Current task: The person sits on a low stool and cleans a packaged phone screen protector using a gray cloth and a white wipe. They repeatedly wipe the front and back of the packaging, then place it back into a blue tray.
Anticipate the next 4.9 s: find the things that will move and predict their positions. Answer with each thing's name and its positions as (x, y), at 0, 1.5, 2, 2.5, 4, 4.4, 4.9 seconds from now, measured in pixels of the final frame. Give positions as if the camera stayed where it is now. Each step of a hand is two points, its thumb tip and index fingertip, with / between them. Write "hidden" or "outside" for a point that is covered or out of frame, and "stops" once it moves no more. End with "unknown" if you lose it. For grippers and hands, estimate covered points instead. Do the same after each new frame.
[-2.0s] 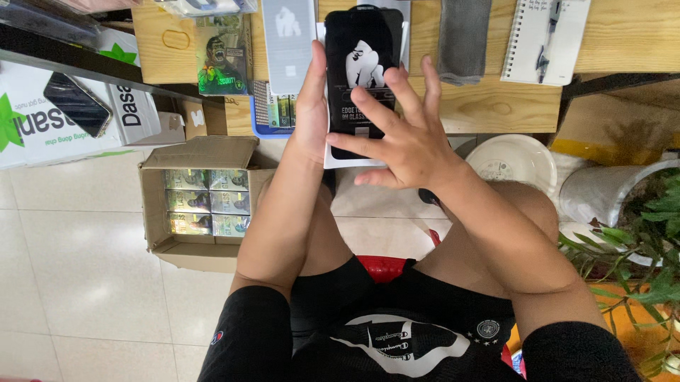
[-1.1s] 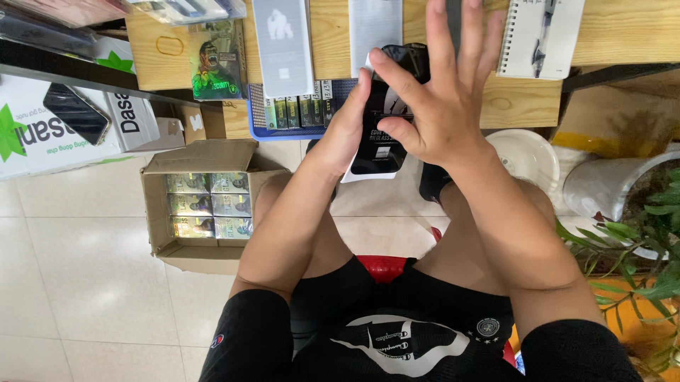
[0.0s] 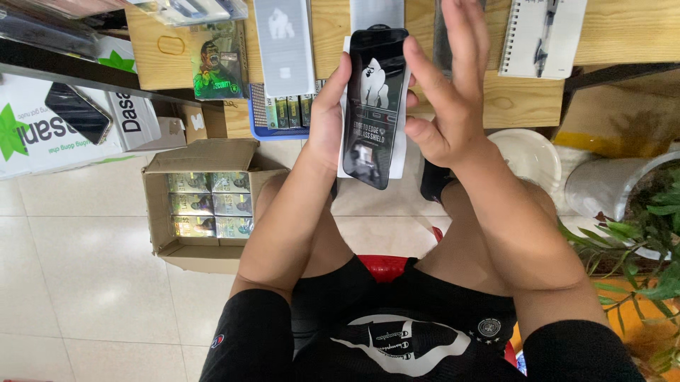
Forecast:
black screen protector with gorilla print: (374, 106) (313, 69) (320, 65) (320, 68) (330, 69) (348, 75) (397, 113)
white wipe sheet: (399, 127) (321, 100) (312, 117) (314, 122) (331, 120) (348, 118) (385, 108)
left hand: (343, 57)/(403, 69) (270, 37)/(325, 9) (265, 36)/(336, 16) (265, 39)/(334, 13) (278, 36)/(334, 25) (331, 47)/(323, 3) (393, 87)/(403, 34)
right hand: (415, 125)/(407, 45) (377, 182)/(352, 129) (368, 175)/(348, 122) (350, 169)/(338, 111) (353, 164)/(340, 134) (374, 168)/(350, 123) (433, 112)/(393, 69)

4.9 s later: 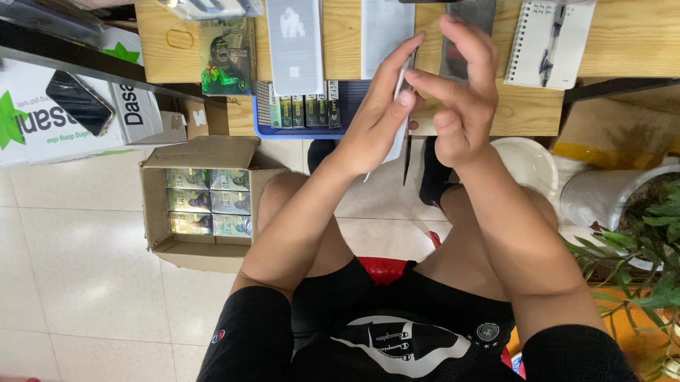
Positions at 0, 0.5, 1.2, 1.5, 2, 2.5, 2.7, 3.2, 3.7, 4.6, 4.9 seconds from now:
black screen protector with gorilla print: (410, 117) (419, 104) (471, 95) (460, 98) (460, 96) (458, 91) (458, 90) (456, 92) stops
white wipe sheet: (397, 111) (406, 90) (372, 83) (378, 87) (386, 92) (388, 99) (388, 100) (392, 101) stops
left hand: (408, 90)/(418, 39) (431, 118)/(398, 32) (384, 79)/(361, 15) (380, 81)/(374, 14) (391, 89)/(407, 29) (389, 84)/(415, 31) (390, 81)/(416, 34) (394, 82)/(416, 33) (394, 81)/(417, 34) (393, 85)/(418, 37) (394, 86)/(418, 38)
right hand: (448, 117)/(408, 73) (461, 96)/(425, 44) (530, 50)/(457, 12) (531, 49)/(448, 21) (531, 49)/(449, 26) (532, 39)/(446, 19) (530, 39)/(428, 34) (528, 42)/(450, 19) (523, 45)/(449, 22) stops

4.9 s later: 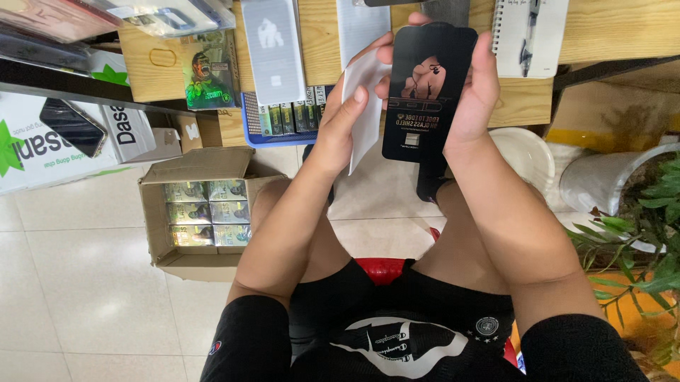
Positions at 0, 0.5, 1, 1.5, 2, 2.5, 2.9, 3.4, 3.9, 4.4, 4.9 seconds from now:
black screen protector with gorilla print: (428, 93) (429, 93) (430, 94) (429, 96) (428, 96) (427, 94) (425, 93) (424, 94) (423, 93) (409, 88) (397, 50)
white wipe sheet: (367, 106) (367, 105) (367, 106) (367, 108) (367, 108) (367, 106) (365, 107) (365, 105) (364, 104) (361, 92) (382, 59)
left hand: (363, 90)/(387, 39) (363, 89)/(388, 40) (362, 89)/(389, 42) (363, 89)/(390, 43) (361, 89)/(390, 42) (360, 87)/(389, 42) (362, 84)/(390, 42) (361, 84)/(389, 42) (359, 81)/(387, 40) (357, 76)/(361, 27) (375, 78)/(374, 74)
right hand: (486, 36)/(413, 21) (486, 35)/(415, 21) (488, 37)/(413, 23) (487, 41)/(414, 23) (484, 38)/(413, 22) (480, 34)/(412, 18) (478, 32)/(412, 17) (476, 31)/(410, 20) (475, 30)/(409, 20) (452, 44)/(405, 17) (388, 68)/(409, 18)

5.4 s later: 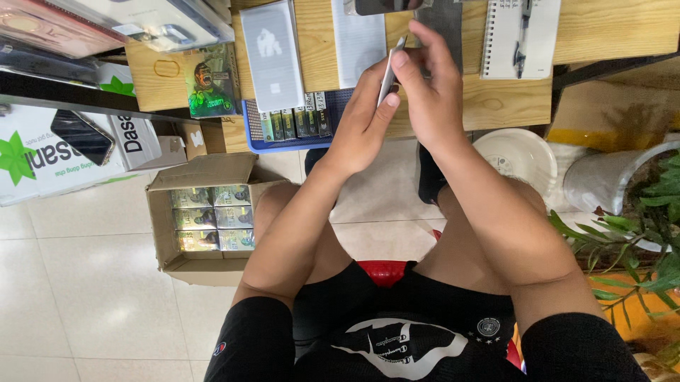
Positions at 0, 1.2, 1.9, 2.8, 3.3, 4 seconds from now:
black screen protector with gorilla print: (395, 66) (357, 114) (357, 97) (344, 91) (303, 78) (367, 142)
white wipe sheet: (389, 72) (394, 74) (381, 53) (305, 68) (260, 74) (343, 145)
gray cloth: (446, 30) (419, 60) (388, 77) (304, 141) (289, 200) (336, 113)
left hand: (393, 97)/(396, 56) (312, 107)/(383, 79) (325, 81)/(377, 58) (304, 85)/(364, 73) (258, 76)/(317, 39) (347, 116)/(374, 101)
right hand: (399, 55)/(410, 26) (434, 54)/(446, 51) (429, 58)/(432, 62) (343, 142)/(324, 136) (340, 178)/(325, 172) (366, 119)/(350, 111)

